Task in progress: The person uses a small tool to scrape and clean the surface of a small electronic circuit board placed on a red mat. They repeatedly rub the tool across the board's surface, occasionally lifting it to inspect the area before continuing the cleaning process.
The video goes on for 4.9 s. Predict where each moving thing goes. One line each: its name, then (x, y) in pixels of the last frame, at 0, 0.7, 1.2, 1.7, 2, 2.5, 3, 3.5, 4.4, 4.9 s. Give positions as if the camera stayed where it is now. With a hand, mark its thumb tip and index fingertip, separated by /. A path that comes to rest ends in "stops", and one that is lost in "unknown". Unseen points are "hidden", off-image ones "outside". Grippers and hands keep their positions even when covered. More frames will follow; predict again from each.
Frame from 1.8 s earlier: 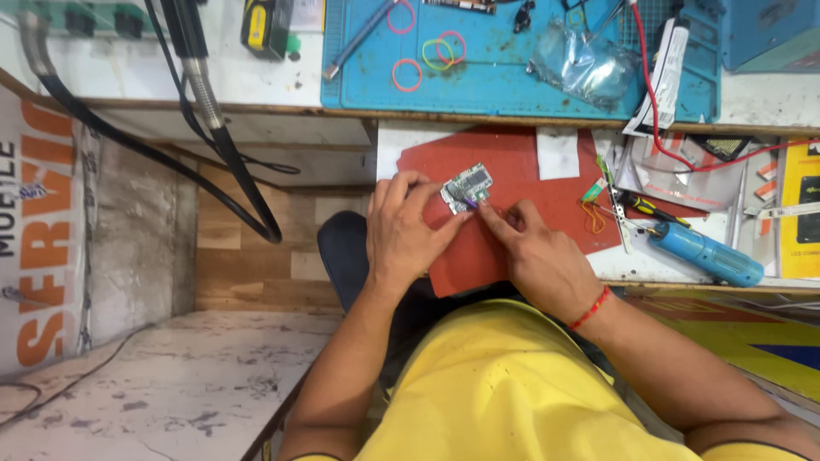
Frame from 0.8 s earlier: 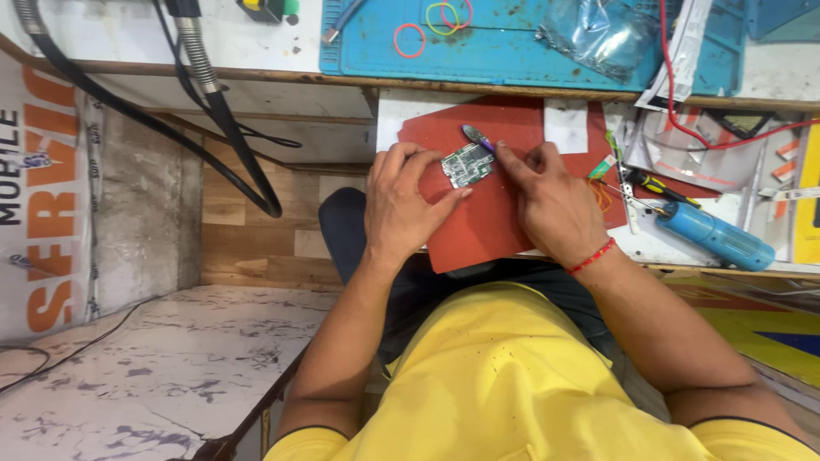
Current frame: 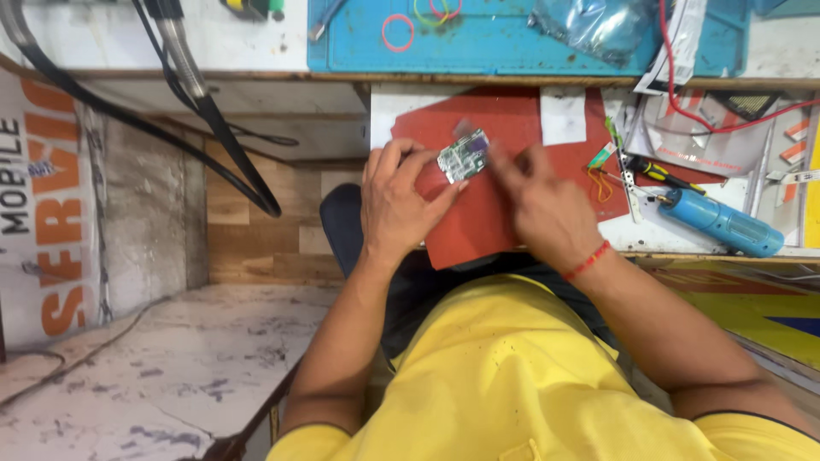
purple toothbrush: (478, 143) (472, 148) (469, 172) (472, 161) (458, 163) (468, 153) (468, 152) (455, 172) (453, 183) (474, 150)
small green circuit board: (464, 155) (465, 155) (463, 151) (458, 153) (460, 144) (451, 151) (440, 167) (440, 167) (456, 159) (454, 156)
left hand: (458, 186)/(435, 155) (459, 186)/(433, 150) (457, 184)/(434, 150) (455, 183)/(433, 151) (453, 178)/(434, 143) (449, 182)/(428, 146) outside outside (446, 193)/(430, 158) (447, 189)/(427, 157)
right hand: (529, 195)/(497, 147) (524, 184)/(486, 148) (525, 216)/(484, 170) (517, 202)/(478, 165) (515, 207)/(473, 167) (519, 197)/(476, 157) (507, 187)/(482, 156) (499, 200)/(468, 171) (518, 209)/(477, 170) (517, 187)/(485, 150)

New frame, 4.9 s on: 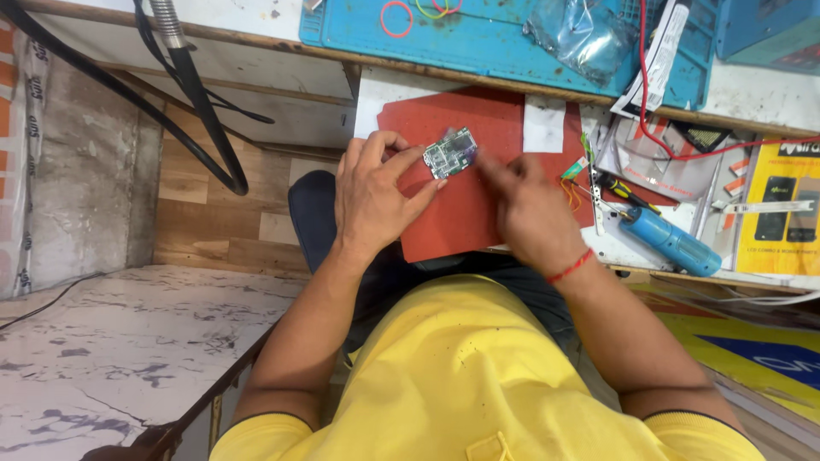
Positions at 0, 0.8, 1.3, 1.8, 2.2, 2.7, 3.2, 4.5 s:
purple toothbrush: (468, 151) (445, 172) (466, 169) (454, 170) (468, 145) (468, 156) (454, 163) (467, 160)
right hand: (505, 192)/(479, 153) (500, 200)/(464, 163) (507, 212)/(480, 166) (503, 215)/(470, 170) (513, 196)/(476, 161) (518, 196)/(481, 158) (501, 213)/(468, 166) (494, 196)/(474, 158)

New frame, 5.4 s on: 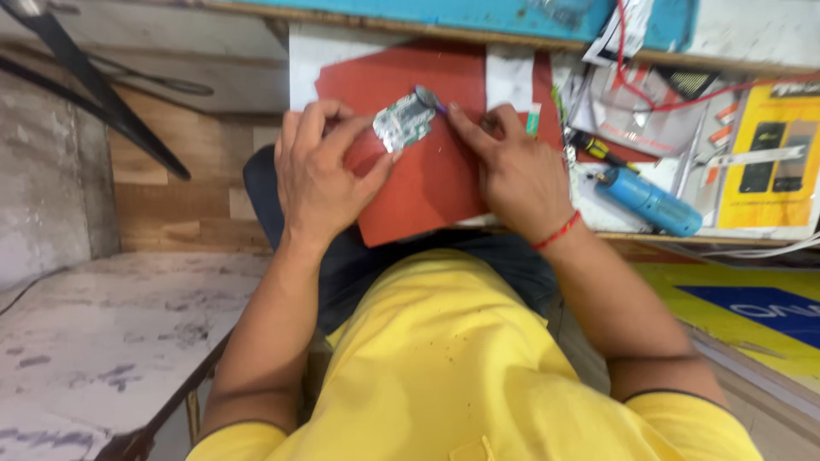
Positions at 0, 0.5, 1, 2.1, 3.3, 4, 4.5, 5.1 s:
purple toothbrush: (439, 108) (430, 125) (429, 115) (426, 115) (428, 105) (422, 110) (432, 108) (411, 136)
right hand: (483, 158)/(445, 117) (483, 163)/(444, 126) (475, 152)/(440, 112) (470, 169)/(428, 136) (468, 160)/(431, 118) (468, 162)/(431, 122) (476, 165)/(439, 124) (463, 168)/(426, 130)

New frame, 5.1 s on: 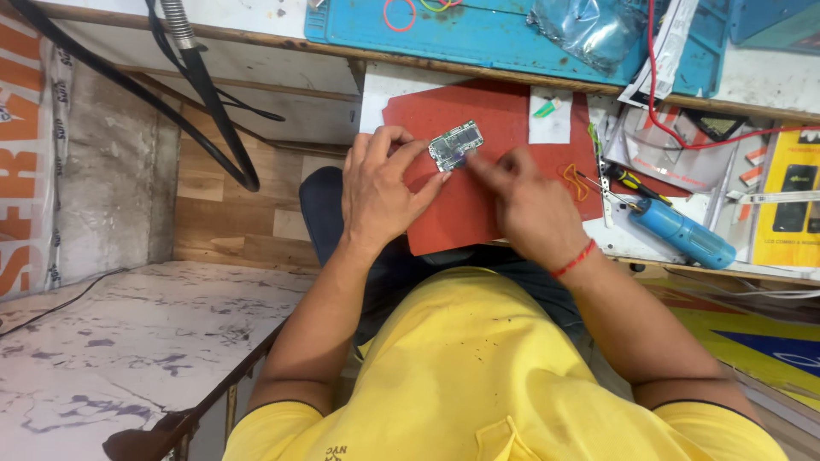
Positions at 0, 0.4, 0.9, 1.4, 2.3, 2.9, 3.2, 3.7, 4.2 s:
purple toothbrush: (460, 155) (454, 163) (445, 157) (463, 148) (470, 145) (483, 138) (482, 142) (473, 157) (466, 166)
small green circuit board: (455, 146) (457, 149) (460, 150) (484, 134) (460, 144) (461, 153) (464, 150) stops
left hand: (442, 178)/(425, 147) (443, 181)/(428, 149) (442, 184)/(421, 129) (447, 180)/(430, 139) (458, 174)/(435, 140) (461, 182)/(434, 150) (461, 180)/(440, 147) stops
right hand: (505, 187)/(475, 150) (499, 197)/(466, 159) (498, 203)/(462, 161) (501, 195)/(472, 154) (515, 186)/(482, 150) (515, 188)/(490, 152) (514, 197)/(487, 161) stops

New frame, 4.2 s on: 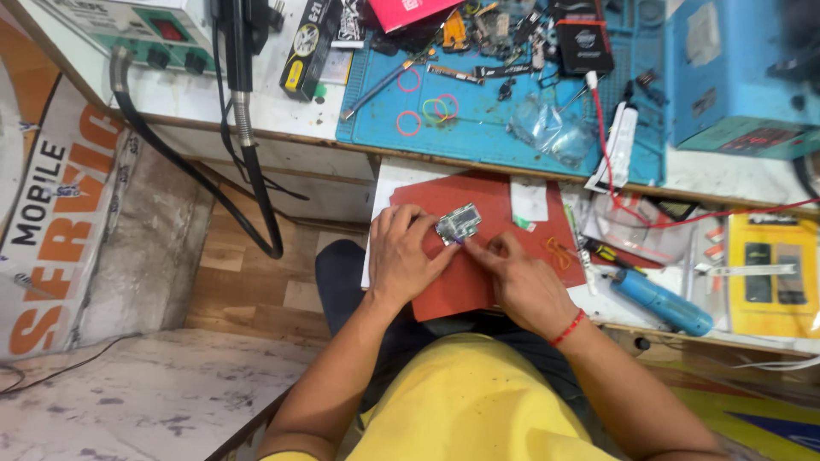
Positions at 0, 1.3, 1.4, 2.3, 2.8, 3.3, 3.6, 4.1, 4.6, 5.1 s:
purple toothbrush: (457, 237) (479, 205) (455, 235) (462, 229) (456, 238) (473, 224) (461, 225) (450, 219) (468, 233) (466, 238)

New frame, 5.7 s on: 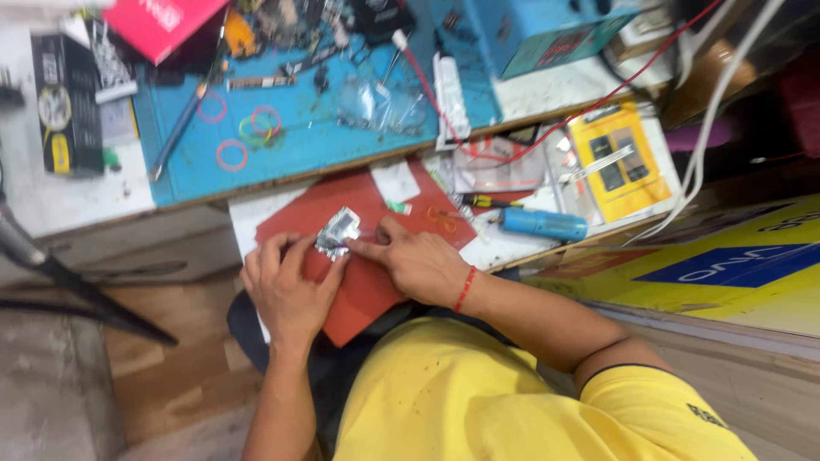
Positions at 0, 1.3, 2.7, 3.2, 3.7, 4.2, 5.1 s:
purple toothbrush: (341, 241) (350, 223) (344, 250) (333, 240) (341, 219) (340, 223) (348, 219)
left hand: (341, 262)/(314, 241) (344, 265)/(314, 245) (341, 264)/(311, 244) (336, 272)/(308, 255) (329, 276)/(303, 261) (334, 272)/(307, 257) (344, 265)/(310, 249)
right hand: (391, 255)/(349, 232) (398, 255)/(355, 229) (398, 262)/(354, 240) (385, 251)/(343, 231) (391, 245)/(349, 221) (391, 253)/(346, 227) (395, 242)/(357, 213)

